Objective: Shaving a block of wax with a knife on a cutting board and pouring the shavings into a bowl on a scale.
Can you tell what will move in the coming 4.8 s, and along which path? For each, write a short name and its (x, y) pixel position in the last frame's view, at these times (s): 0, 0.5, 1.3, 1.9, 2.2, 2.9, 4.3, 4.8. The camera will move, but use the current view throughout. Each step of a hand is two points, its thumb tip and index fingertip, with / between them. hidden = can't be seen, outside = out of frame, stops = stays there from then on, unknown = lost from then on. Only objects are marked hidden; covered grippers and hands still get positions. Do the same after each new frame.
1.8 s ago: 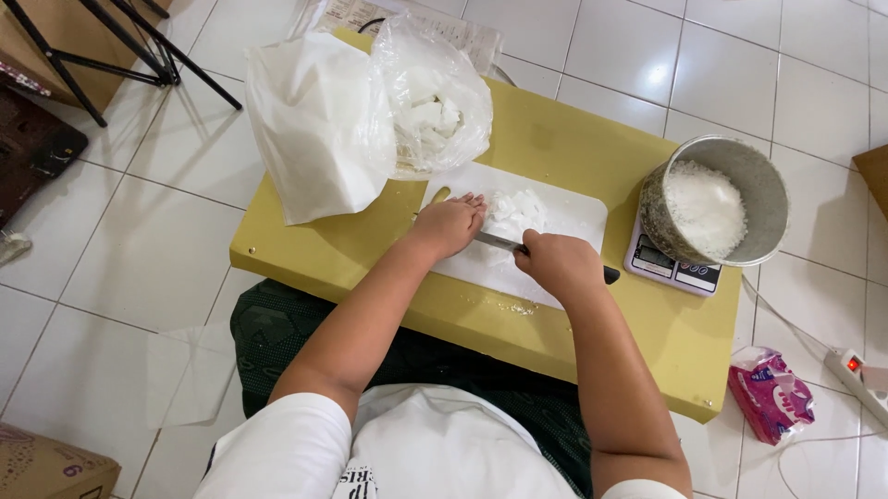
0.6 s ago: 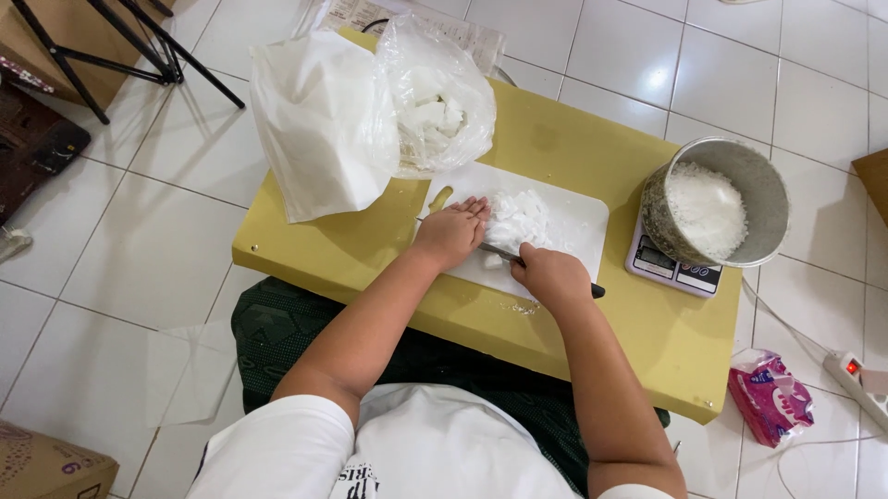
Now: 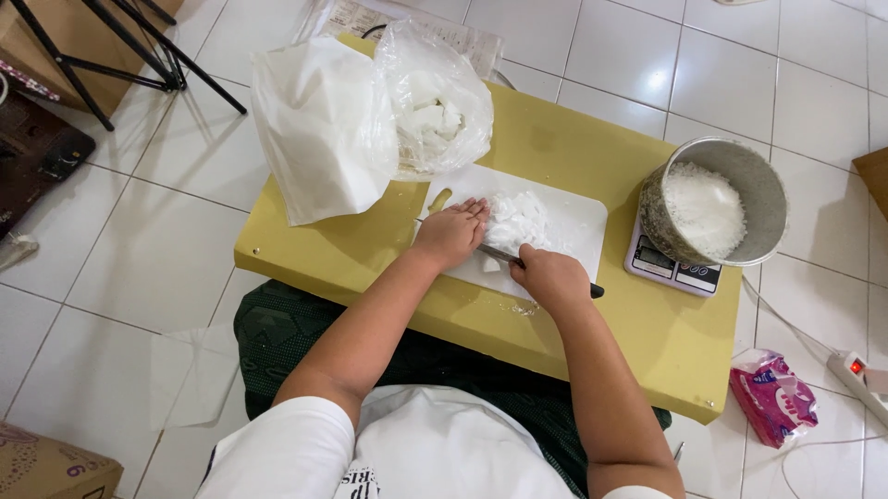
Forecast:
left hand: (482, 226)/(489, 210) (482, 228)/(488, 217) (480, 233)/(488, 218) (480, 233)/(486, 219) (490, 282)/(496, 225) (497, 231)/(499, 215) (484, 232)/(489, 220) (485, 234)/(485, 225)
right hand: (514, 273)/(532, 272) (524, 272)/(539, 276) (517, 281)/(531, 280) (519, 276)/(534, 279) (524, 276)/(539, 278) (530, 263)/(545, 267) (518, 279)/(534, 278) (522, 274)/(539, 279)

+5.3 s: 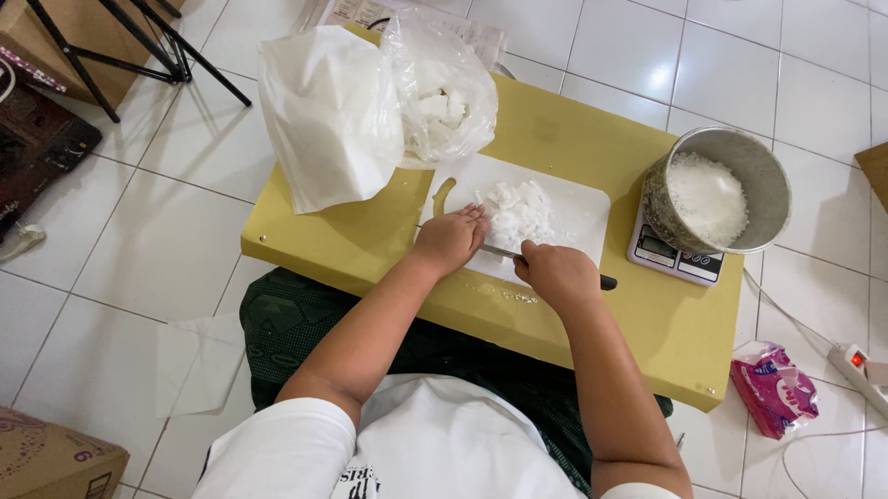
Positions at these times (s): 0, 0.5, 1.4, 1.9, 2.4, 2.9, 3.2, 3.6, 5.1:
kitchen knife with black handle: (516, 256) (513, 255) (515, 247) (528, 242) (528, 241) (525, 244) stops
left hand: (483, 225)/(484, 218) (484, 225)/(484, 218) (505, 274)/(492, 254) (497, 269)/(492, 255) (500, 251)/(493, 241) (500, 210)/(497, 200) (495, 212)/(496, 200) (497, 215)/(498, 199) (488, 213)/(488, 205)

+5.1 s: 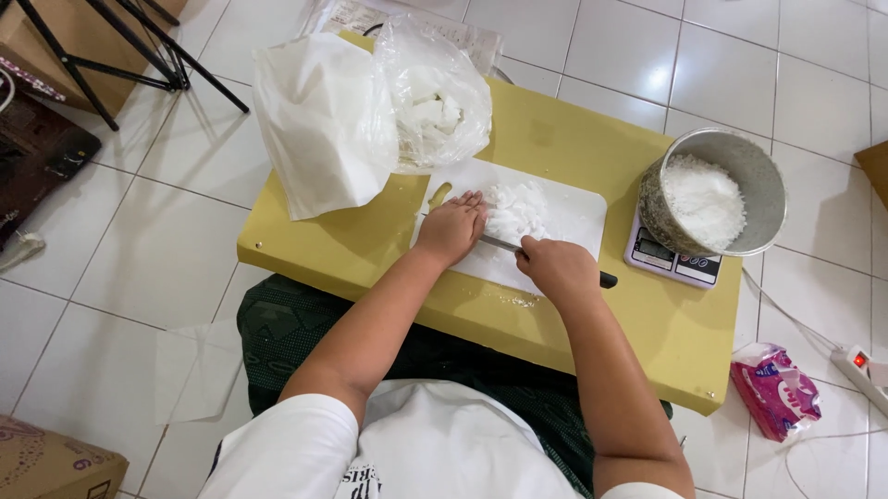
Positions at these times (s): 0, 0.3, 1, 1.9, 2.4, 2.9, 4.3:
kitchen knife with black handle: (518, 249) (511, 248) (514, 249) (506, 256) (507, 256) (503, 256) (499, 260)
right hand: (528, 263)/(536, 262) (520, 264)/(532, 265) (524, 261)/(531, 262) (509, 269)/(526, 273) (518, 270)/(525, 271) (512, 272)/(523, 274) (500, 270)/(515, 276)

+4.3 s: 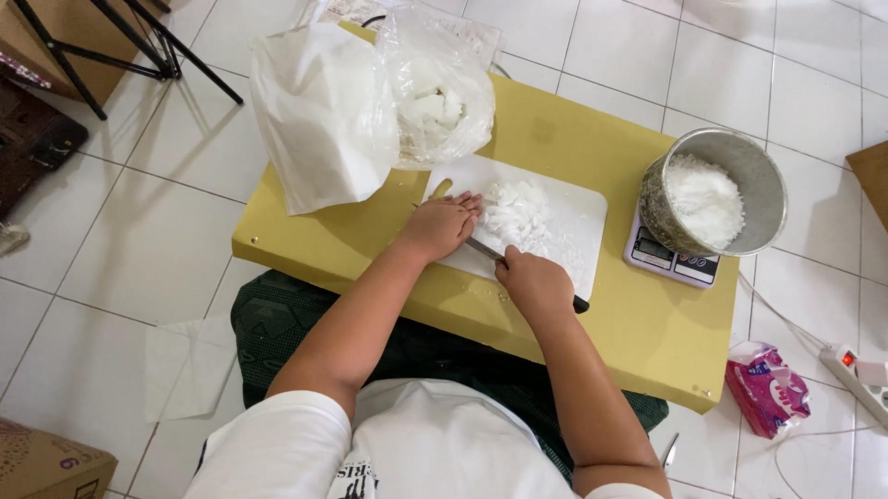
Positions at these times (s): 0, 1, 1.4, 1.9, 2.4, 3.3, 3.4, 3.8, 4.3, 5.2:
kitchen knife with black handle: (499, 259) (512, 254) (573, 219) (560, 227) (560, 234) (525, 263) (523, 261) (521, 260) stops
left hand: (477, 219)/(475, 215) (481, 222)/(476, 192) (489, 262)/(483, 210) (509, 253)/(502, 216) (487, 222)/(491, 199) (487, 218)/(491, 198) (486, 218)/(490, 197) (488, 217)/(490, 198) (482, 215)/(490, 199) (478, 213)/(487, 202)
right hand: (501, 270)/(516, 275) (505, 265)/(521, 268) (567, 232)/(577, 231) (562, 237)/(564, 229) (570, 254)/(573, 242) (534, 278)/(551, 287) (531, 276)/(549, 288) (529, 274)/(547, 288) (523, 275)/(540, 287) (517, 273)/(536, 285)

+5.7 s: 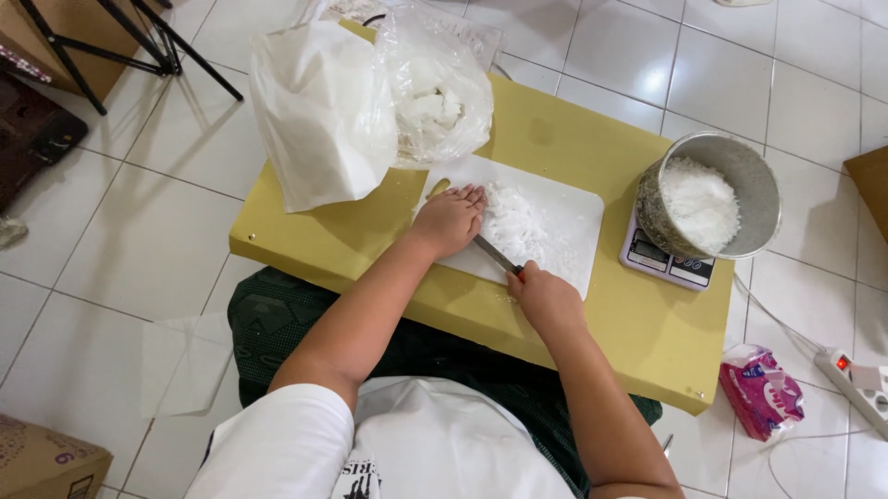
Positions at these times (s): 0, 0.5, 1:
kitchen knife with black handle: (509, 266) (524, 256) (524, 258)
right hand: (510, 275)/(530, 291) (529, 268)/(548, 278) (528, 266)/(549, 279)

